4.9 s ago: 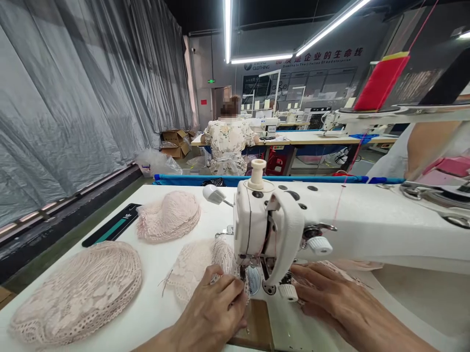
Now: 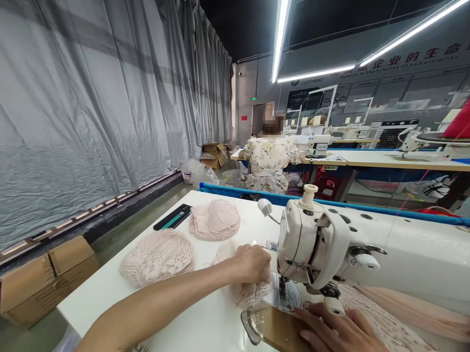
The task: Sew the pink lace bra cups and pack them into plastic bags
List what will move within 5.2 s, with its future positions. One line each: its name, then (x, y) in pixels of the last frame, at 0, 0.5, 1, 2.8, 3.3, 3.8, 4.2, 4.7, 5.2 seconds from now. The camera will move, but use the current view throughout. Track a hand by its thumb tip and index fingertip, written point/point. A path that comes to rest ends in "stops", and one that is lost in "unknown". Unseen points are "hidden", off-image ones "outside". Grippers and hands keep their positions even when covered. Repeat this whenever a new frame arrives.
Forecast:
single pink lace bra cup: (242, 281) outside hidden hidden hidden hidden hidden hidden hidden
stack of pink lace cups with mesh lining: (383, 323) (383, 323) (383, 323) (380, 350) outside hidden hidden hidden hidden
left hand: (265, 280)/(265, 274) outside unknown

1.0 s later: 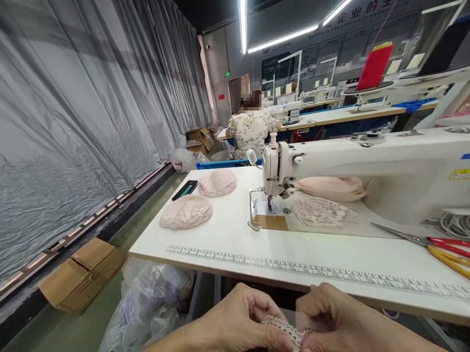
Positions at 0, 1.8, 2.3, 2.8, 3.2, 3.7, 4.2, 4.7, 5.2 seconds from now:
stack of pink lace cups with mesh lining: (320, 211) (321, 217) (316, 268) outside outside outside outside outside outside
right hand: outside (315, 259)/(304, 218) unknown

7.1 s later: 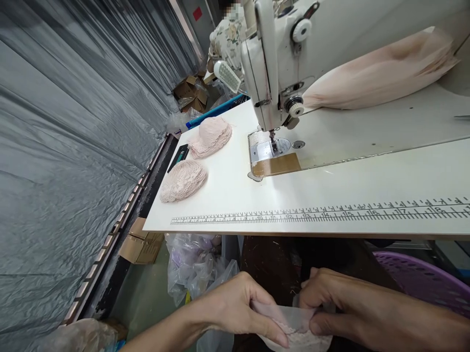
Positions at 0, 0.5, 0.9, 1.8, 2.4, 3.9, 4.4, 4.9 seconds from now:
stack of pink lace cups with mesh lining: (294, 330) (291, 327) (284, 322) (298, 322) (298, 322) hidden hidden (311, 324)
left hand: outside/(294, 335) (286, 344)/(281, 328) (287, 337)/(275, 323) (305, 342)/(290, 324) (296, 348)/(288, 326) unknown
right hand: (313, 325)/(313, 334) (325, 333)/(311, 325) (316, 333)/(305, 318) (314, 325)/(316, 324) (323, 325)/(331, 327) unknown

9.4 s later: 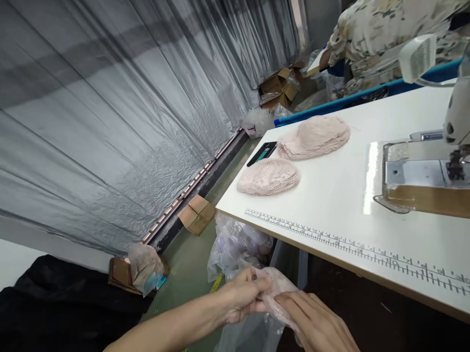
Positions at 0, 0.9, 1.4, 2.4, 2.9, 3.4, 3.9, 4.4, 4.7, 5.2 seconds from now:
stack of pink lace cups with mesh lining: (279, 294) (320, 342) (332, 351) outside outside outside outside outside outside outside
left hand: (281, 278)/(270, 280) (326, 351)/(309, 333) (325, 344)/(321, 340) outside outside outside outside outside outside outside
right hand: (284, 315)/(277, 322) (329, 335)/(334, 346) (340, 344)/outside outside outside outside outside outside outside outside

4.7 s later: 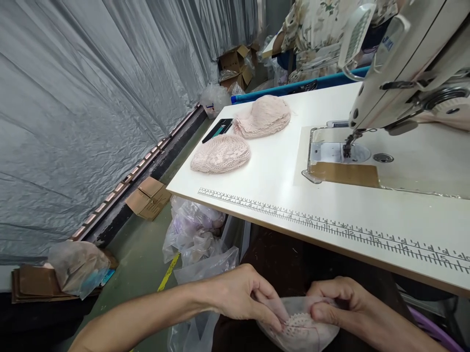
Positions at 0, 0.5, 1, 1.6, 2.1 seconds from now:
stack of pink lace cups with mesh lining: (300, 326) (304, 323) (299, 322) (297, 317) (298, 315)
left hand: (296, 334)/(290, 325) (312, 348)/(295, 325) (300, 351)/(286, 327) (298, 344)/(287, 317) (303, 336)/(289, 315)
right hand: (303, 307)/(311, 327) (310, 318)/(315, 332) (309, 329)/(323, 336) (304, 316)/(316, 325) (312, 325)/(327, 330)

